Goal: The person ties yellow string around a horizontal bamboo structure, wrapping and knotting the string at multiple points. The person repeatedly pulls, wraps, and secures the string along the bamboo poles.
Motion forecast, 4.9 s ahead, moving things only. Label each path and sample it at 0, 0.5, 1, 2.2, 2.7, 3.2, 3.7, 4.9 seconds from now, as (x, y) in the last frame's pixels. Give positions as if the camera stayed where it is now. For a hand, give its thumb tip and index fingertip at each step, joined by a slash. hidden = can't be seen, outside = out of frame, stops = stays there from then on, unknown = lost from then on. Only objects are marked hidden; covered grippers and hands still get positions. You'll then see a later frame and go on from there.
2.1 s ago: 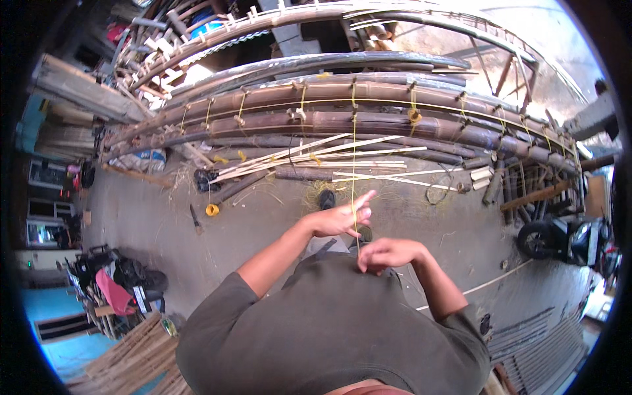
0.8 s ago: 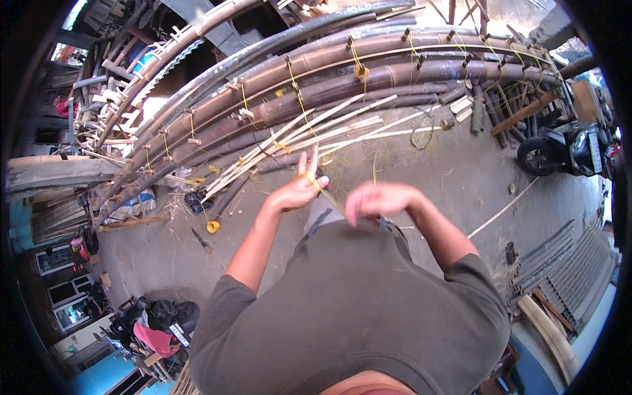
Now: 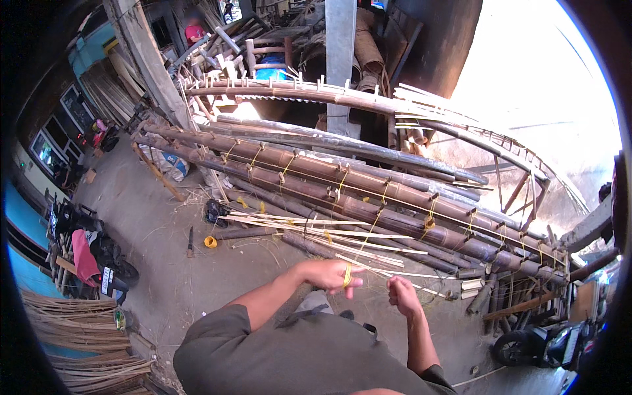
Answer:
yellow string: (348, 276) (355, 296) (354, 279) (348, 283) (354, 294) (355, 284) (364, 263) (376, 208)
left hand: (361, 281)/(369, 266) (368, 292)/(365, 278) (375, 276)/(379, 272) (354, 267)/(362, 292) (369, 289)/(370, 310) (350, 291)/(348, 298) (347, 258)/(356, 262) (376, 208)/(378, 215)
right hand: (391, 281)/(388, 288) (406, 271)/(404, 278) (370, 300)/(365, 304) (372, 293)/(371, 272) (368, 296)/(359, 285) (365, 279)/(365, 281) (367, 276)/(368, 277) (428, 232)/(431, 231)

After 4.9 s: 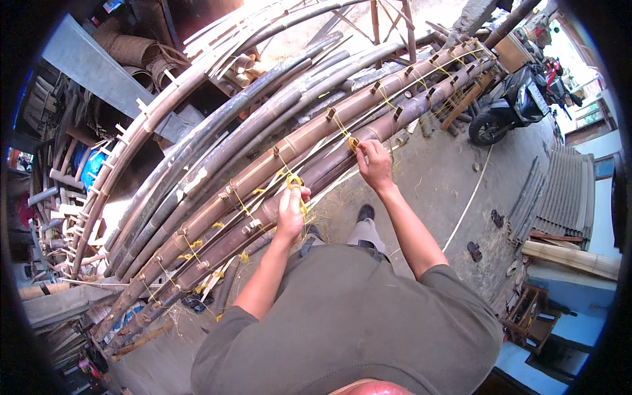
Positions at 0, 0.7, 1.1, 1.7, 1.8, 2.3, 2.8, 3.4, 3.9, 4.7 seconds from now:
yellow string: (295, 186) (317, 168) (330, 166) (367, 214) (340, 217) (369, 220) hidden hidden hidden hidden
yellow string: hidden hidden hidden hidden hidden hidden hidden hidden (328, 120) (333, 104)
left hand: (296, 189)/(305, 191) (317, 169)/(326, 166) (331, 185)/(327, 178) (352, 216)/(354, 220) (336, 216)/(338, 224) (353, 224)/(351, 233) (340, 207)/(342, 217) (352, 206)/(350, 196) (325, 154)/(314, 142) (333, 153)/(328, 144)
right hand: (360, 150)/(362, 147) (334, 166)/(334, 165) (318, 198)/(306, 171) (353, 166)/(334, 190) (352, 179)/(325, 198) (361, 170)/(347, 194) (339, 196)/(335, 195) (366, 116)/(363, 113) (333, 123)/(340, 123) (341, 89)/(337, 96)

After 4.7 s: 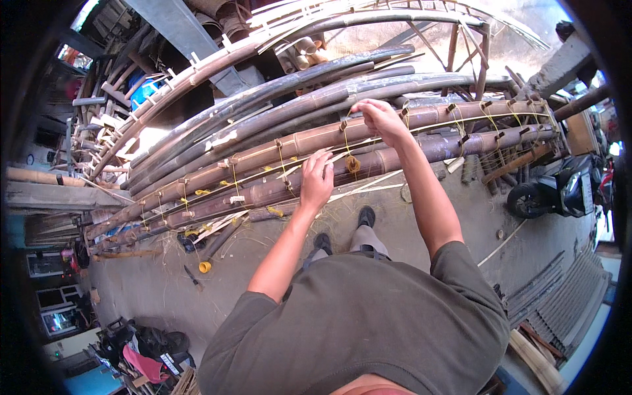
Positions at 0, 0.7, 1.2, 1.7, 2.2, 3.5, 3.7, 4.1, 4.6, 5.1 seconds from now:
yellow string: (348, 118) (335, 188) (335, 211) (326, 224) (337, 235) (311, 227) (317, 230) (310, 222) (304, 208) (297, 207)
left hand: (330, 165)/(330, 155) (330, 191)/(337, 190) (344, 240)/(336, 248) (334, 210)/(363, 214) (348, 229)/(355, 216) (329, 224)/(344, 213) (334, 217)/(342, 207) (316, 194)/(344, 194) (314, 198)/(327, 189) (300, 189)/(318, 182)
right hand: (361, 105)/(355, 110) (334, 233)/(336, 229) (344, 252)/(343, 251) (351, 258)/(344, 259) (356, 259)/(355, 268) (353, 234)/(352, 239) (346, 263)/(347, 270) (334, 267)/(334, 275) (331, 208)/(334, 204) (327, 249)/(326, 263)

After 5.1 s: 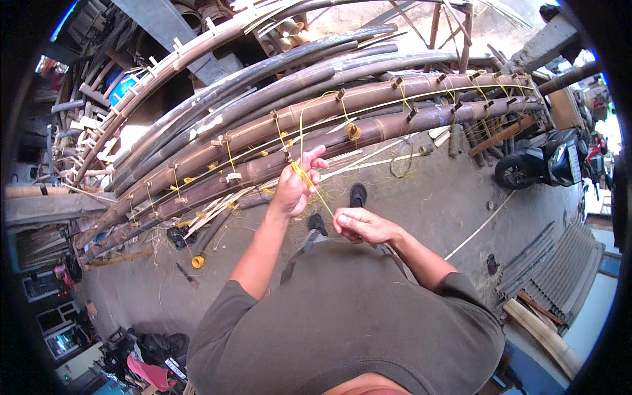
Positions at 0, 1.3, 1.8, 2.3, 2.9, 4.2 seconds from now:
yellow string: (302, 175) (324, 189) (305, 183) (310, 187) (299, 153) (309, 155)
left hand: (305, 156)/(321, 149) (311, 174)/(324, 183) (301, 189)/(308, 193) (309, 194)/(314, 200) (301, 164)/(314, 155) (310, 154)/(319, 156)
right hand: (338, 216)/(338, 231) (339, 181)/(342, 184) (319, 197)/(321, 190) (320, 184)/(318, 168) (306, 166)/(300, 175) (331, 150)/(334, 145)

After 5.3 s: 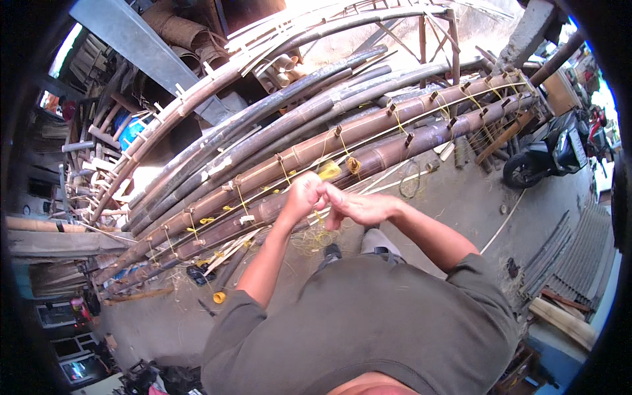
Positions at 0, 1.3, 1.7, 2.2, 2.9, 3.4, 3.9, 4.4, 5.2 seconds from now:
yellow string: (328, 172) (310, 93) hidden hidden hidden hidden hidden hidden hidden
yellow string: hidden (353, 186) (347, 206) (371, 262) (365, 273) (356, 265) (339, 273) (371, 264) (345, 266)
left hand: (321, 183)/(323, 194) (291, 119)/(269, 117) (331, 203)/(330, 197) (385, 255)/(393, 241) (375, 264)/(379, 254) (372, 253)/(388, 242) (346, 277)/(351, 264) (379, 266)/(379, 239) (354, 248)/(360, 227)
right hand: (336, 191)/(318, 205) (354, 202)/(357, 197) (355, 220)/(355, 228) (394, 295)/(395, 299) (393, 251)/(392, 257) (383, 279)/(386, 282) (435, 248)/(435, 239) (409, 241)/(407, 253) (379, 299)/(379, 305)

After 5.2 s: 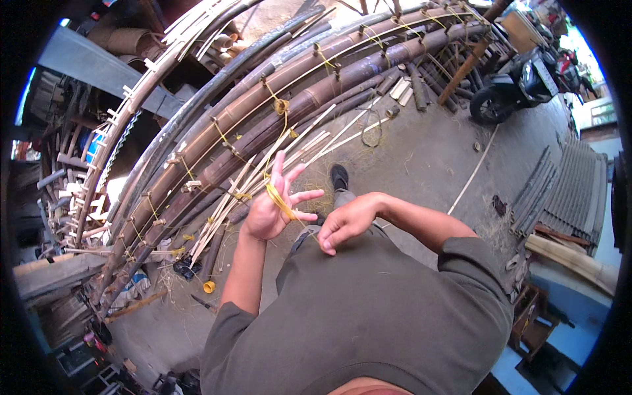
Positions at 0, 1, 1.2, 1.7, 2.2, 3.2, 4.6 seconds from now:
yellow string: (279, 201) (286, 207) (285, 202) (259, 170) (245, 174) (267, 158) (273, 136)
left hand: (282, 179)/(293, 161) (278, 196)/(294, 198) (285, 207)/(291, 216) (255, 186)/(268, 176) (245, 176)/(253, 172) (268, 159)/(277, 159) (269, 156)/(277, 159)
right hand: (325, 234)/(330, 242) (294, 190)/(298, 195) (283, 184)/(287, 190) (271, 175)/(272, 179) (291, 103)/(293, 102) (288, 129)/(290, 125) (285, 113)/(273, 135)

